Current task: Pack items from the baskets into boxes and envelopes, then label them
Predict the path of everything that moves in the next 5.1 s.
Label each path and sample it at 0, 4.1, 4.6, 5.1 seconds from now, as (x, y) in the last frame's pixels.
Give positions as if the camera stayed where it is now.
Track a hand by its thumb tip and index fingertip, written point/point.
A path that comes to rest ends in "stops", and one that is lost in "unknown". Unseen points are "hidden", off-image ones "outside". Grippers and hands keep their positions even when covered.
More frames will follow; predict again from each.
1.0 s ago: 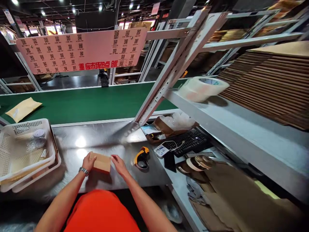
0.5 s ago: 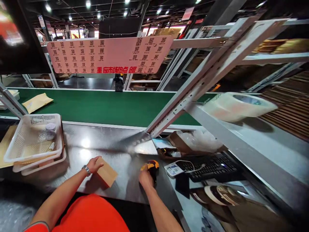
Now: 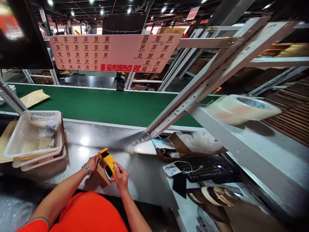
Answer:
small brown cardboard box: (103, 171) (103, 162) (105, 166) (105, 166)
left hand: (101, 156)/(104, 159) (99, 179)/(102, 165) (53, 132)/(51, 131) (50, 125)/(53, 129)

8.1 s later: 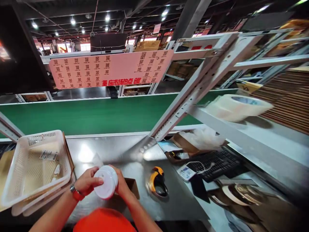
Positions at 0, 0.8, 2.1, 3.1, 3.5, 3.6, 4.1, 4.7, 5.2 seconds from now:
small brown cardboard box: (127, 192) (127, 192) (127, 192) (121, 196) (119, 198) (119, 199) (117, 196) (122, 194) (122, 194)
round white item in clear bag: (105, 181) (117, 190) (116, 194) (127, 188) (127, 187) (127, 187) (121, 187) (117, 192) (117, 190)
left hand: (104, 183)/(106, 175) (114, 187)/(113, 185) (116, 189)/(105, 183) (120, 188)/(121, 191) (117, 180)/(118, 185) (116, 182)/(117, 187) (113, 188)/(113, 190) (111, 195)/(113, 192) (61, 156)/(59, 161)
right hand: (102, 172)/(104, 177) (132, 194)/(131, 200) (119, 199)/(118, 196) (128, 192)/(129, 184) (126, 194)/(126, 181) (128, 194)/(126, 181) (130, 193)/(119, 180) (120, 194)/(118, 196) (135, 187)/(131, 180)

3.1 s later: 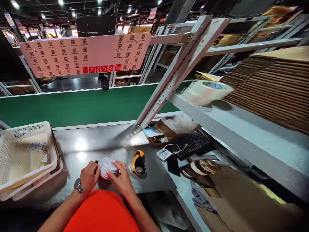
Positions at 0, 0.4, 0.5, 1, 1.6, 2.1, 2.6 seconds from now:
round white item in clear bag: (107, 168) (108, 166) (108, 167) (105, 168) (101, 173) stops
small white packet: (44, 159) (44, 159) (44, 159) (44, 159) (44, 159) (44, 159) (49, 143)
left hand: (101, 167)/(102, 170) (100, 161)/(101, 166) (100, 164)/(101, 168) (98, 169)/(99, 171) (96, 175)/(98, 173) (48, 145)/(46, 150) (55, 141)/(51, 143)
right hand: (108, 171)/(110, 164) (107, 173)/(108, 162) (109, 173)/(109, 163) (112, 172)/(104, 162) (104, 174)/(103, 175) (118, 167)/(115, 162) (113, 168)/(111, 162)

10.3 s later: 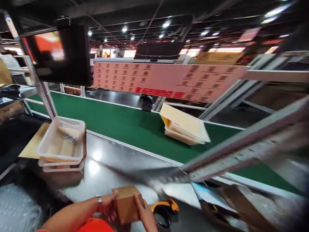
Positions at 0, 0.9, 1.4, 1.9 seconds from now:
small brown cardboard box: (127, 204) (128, 192) (128, 185) (128, 185)
printed shipping label: (70, 139) hidden hidden (117, 190)
right hand: (136, 194)/(134, 195) (119, 193)/(124, 183) (121, 188)/(124, 174) (121, 187)/(116, 193)

